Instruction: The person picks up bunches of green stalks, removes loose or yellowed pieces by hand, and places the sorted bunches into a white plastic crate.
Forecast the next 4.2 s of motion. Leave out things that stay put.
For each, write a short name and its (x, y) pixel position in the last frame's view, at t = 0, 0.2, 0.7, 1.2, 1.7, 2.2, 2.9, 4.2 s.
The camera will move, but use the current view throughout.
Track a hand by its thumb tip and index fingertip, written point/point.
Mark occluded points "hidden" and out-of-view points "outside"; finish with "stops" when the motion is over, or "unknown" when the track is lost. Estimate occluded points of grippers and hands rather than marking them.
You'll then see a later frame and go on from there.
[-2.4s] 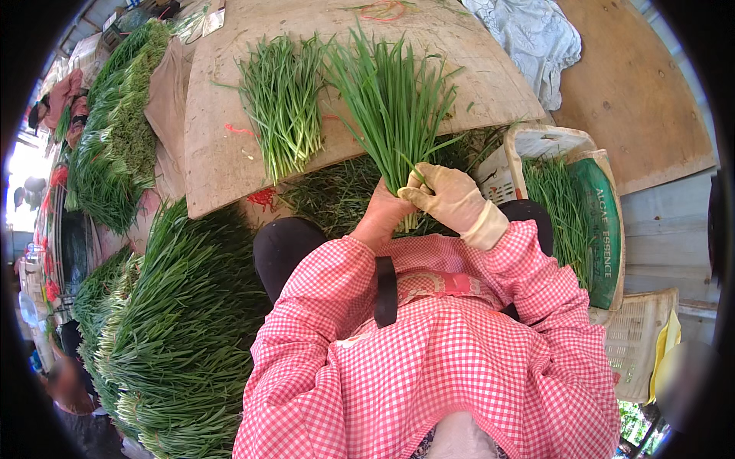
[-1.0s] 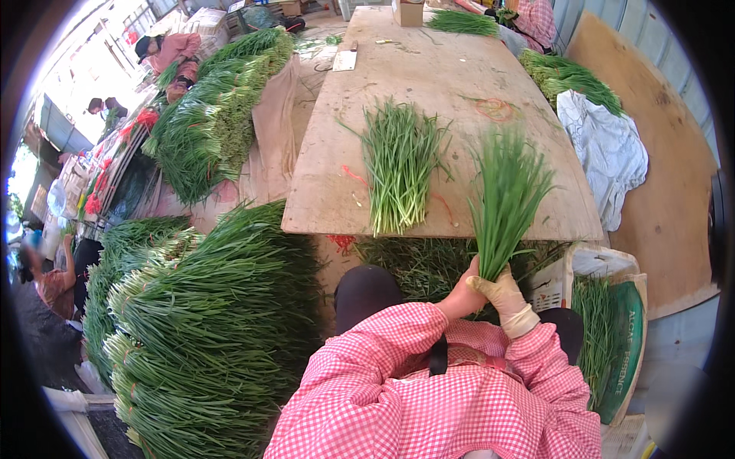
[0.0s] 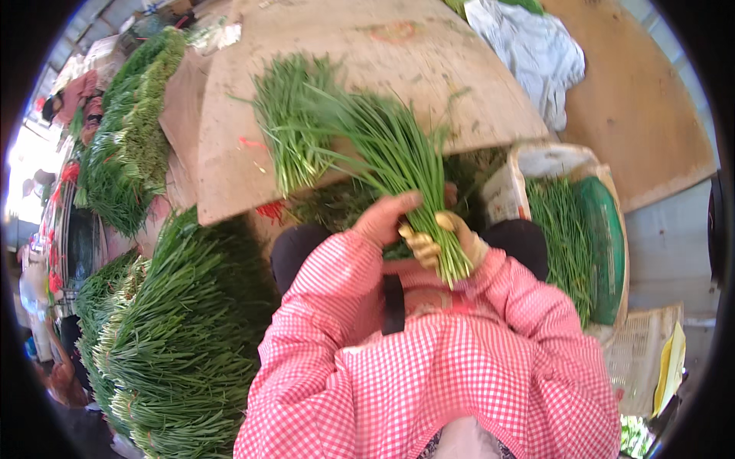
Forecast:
bunch of green chives: (404, 166) (382, 151) (357, 148) (340, 147) (370, 141) (378, 137) (370, 128) (487, 87)
left hand: (422, 194)/(444, 183) (409, 179)/(412, 157) (390, 167)/(387, 143) (375, 163)/(372, 141) (405, 182)/(407, 171) (415, 184)/(414, 175) (408, 178)/(408, 172) (461, 159)/(430, 101)
right hand: (444, 210)/(407, 232) (432, 210)/(402, 246) (444, 241)/(442, 228) (464, 244)/(464, 234) (417, 225)/(409, 208) (418, 231)/(407, 232) (429, 249)/(433, 252) (427, 160)/(437, 120)

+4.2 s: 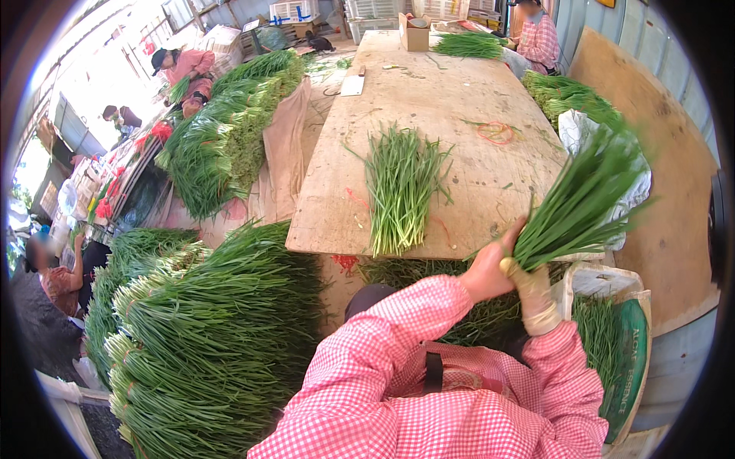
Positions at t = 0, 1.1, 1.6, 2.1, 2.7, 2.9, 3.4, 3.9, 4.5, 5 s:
bunch of green chives: (565, 212) (395, 211) (405, 211) (406, 209) (447, 175) (418, 143) (409, 185) (407, 191) (414, 179) (414, 179)
left hand: (529, 269)/(519, 214) (426, 215)/(424, 202) (426, 213)/(428, 202) (436, 217)/(432, 204) (475, 214)/(471, 205) (431, 165)/(431, 165) (415, 203)/(382, 164) (399, 161)/(374, 163) (429, 218)/(416, 179) (402, 208)/(406, 171)
right hand: (504, 265)/(519, 231) (497, 288)/(498, 293) (509, 274)/(502, 282) (482, 288)/(503, 249) (448, 278)/(462, 255) (411, 231)/(423, 220) (413, 255)/(423, 241) (436, 240)/(435, 239) (426, 234)/(431, 220) (597, 286)/(592, 281)

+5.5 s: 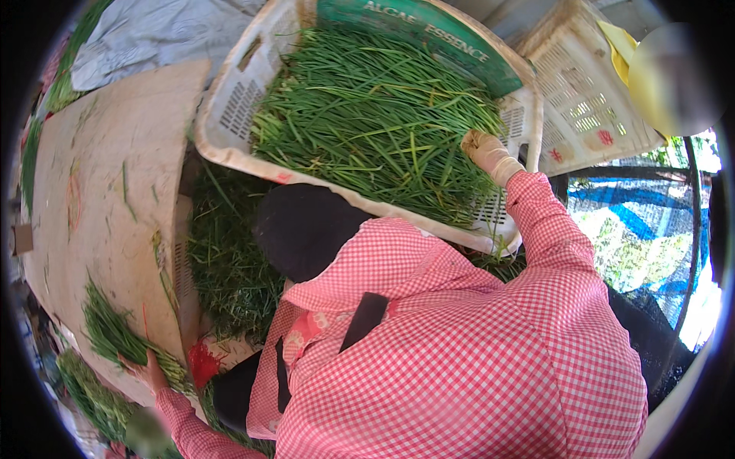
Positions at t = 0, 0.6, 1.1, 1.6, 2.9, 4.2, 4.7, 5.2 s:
bunch of green chives: hidden hidden hidden (432, 90) (373, 132) (327, 108) (347, 120) (316, 127)
left hand: (144, 350)/(116, 350) (143, 350)/(115, 352) (141, 354)/(111, 357) (132, 293)/(93, 273) (404, 165)/(403, 166) (369, 148)/(371, 152) (375, 151)/(376, 151) (365, 158)/(373, 161)
right hand: (464, 150)/(467, 145) (464, 187)/(476, 157) (473, 139)/(492, 114) (478, 135)/(483, 121) (413, 204)/(413, 188) (475, 97)/(481, 85) (451, 144)/(464, 131) (397, 168)/(401, 175)

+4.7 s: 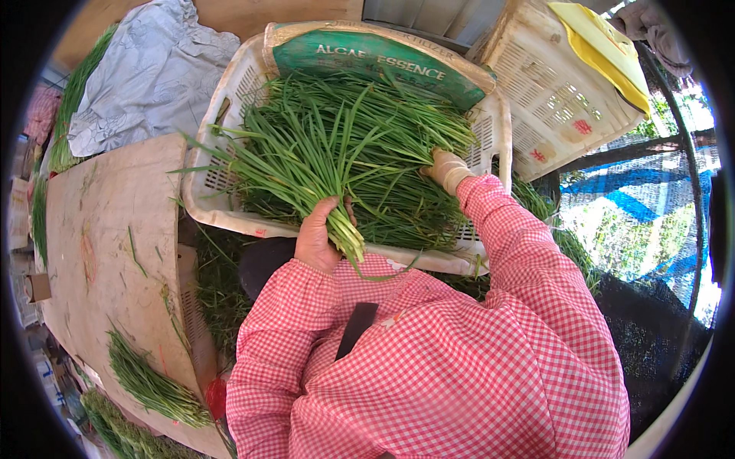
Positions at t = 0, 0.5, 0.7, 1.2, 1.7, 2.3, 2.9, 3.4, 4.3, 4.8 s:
bunch of green chives: (308, 172) (284, 182) (310, 164) (290, 144) (91, 218) (123, 247) (121, 248) (115, 247) (125, 241) (124, 240)
left hand: (336, 197)/(341, 195) (329, 205)/(339, 205) (357, 189)/(362, 192) (340, 181)/(350, 176) (125, 250)/(134, 220) (131, 279)/(134, 265) (133, 281)/(137, 265) (128, 266)/(134, 252) (135, 274)/(150, 270) (143, 290)/(146, 303)
right hand: (423, 168)/(436, 152) (358, 209)/(365, 214) (376, 205)/(372, 219) (371, 225)/(384, 249) (369, 240)/(384, 258) (443, 208)/(450, 166) (443, 151)/(453, 121) (432, 229)/(439, 198) (421, 228)/(429, 209) (445, 195)/(457, 159)

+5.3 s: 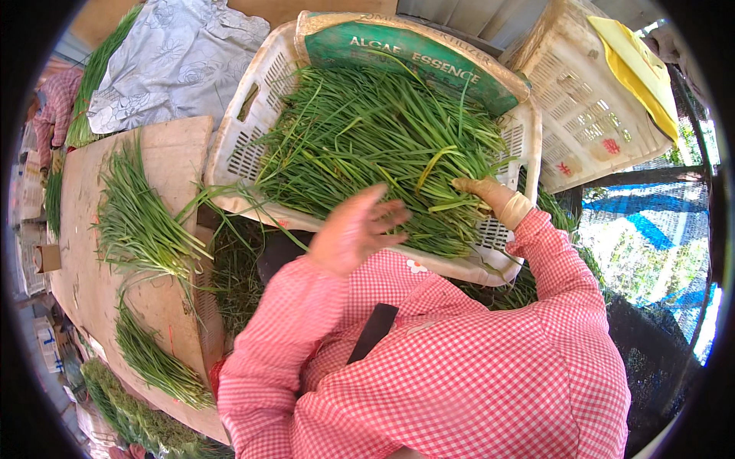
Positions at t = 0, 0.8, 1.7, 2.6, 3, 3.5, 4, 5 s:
bunch of green chives: (402, 184) (375, 182) (379, 174) (374, 196) (115, 266) (177, 327) (186, 330) (107, 381)
left hand: (382, 188)/(383, 194) (402, 202)/(405, 205) (406, 206)/(410, 207) (378, 223)/(389, 224) (175, 395)/(173, 294) (213, 343)/(219, 325) (226, 350)/(233, 328) (196, 402)/(141, 376)
right hand: (456, 187)/(451, 188) (443, 214)/(455, 216) (433, 224)/(437, 181) (444, 203)/(436, 177) (444, 203)/(437, 169) (445, 200)/(444, 164) (358, 207)/(343, 176) (137, 405)/(121, 389)

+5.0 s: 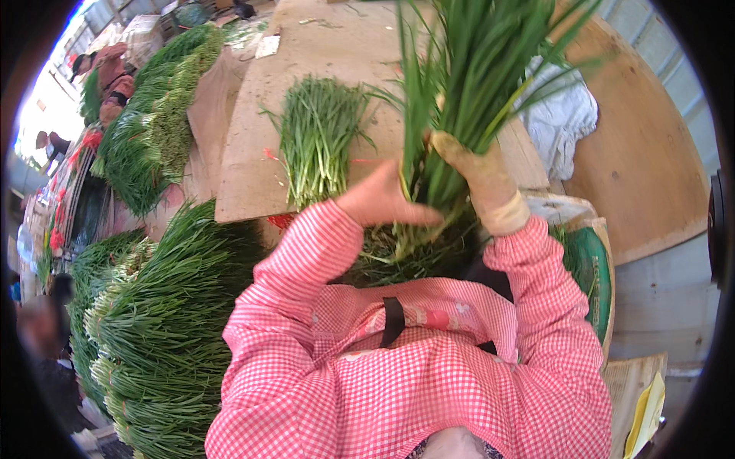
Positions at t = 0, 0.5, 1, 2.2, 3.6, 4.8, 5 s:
bunch of green chives: (459, 109) (429, 81) (397, 70) (353, 244) (332, 198) (351, 217) (361, 222)
left hand: (438, 221)/(437, 148) (442, 131)/(431, 81) (416, 72)/(407, 53) (280, 162)/(298, 144) (259, 201)/(270, 195) (279, 211)/(290, 204) (280, 210)/(293, 204)
right hand: (437, 141)/(439, 120) (410, 107)/(413, 76) (382, 95)/(402, 39) (449, 260)/(422, 257) (523, 286)/(508, 286) (425, 239)/(436, 233) (401, 238)/(401, 230)

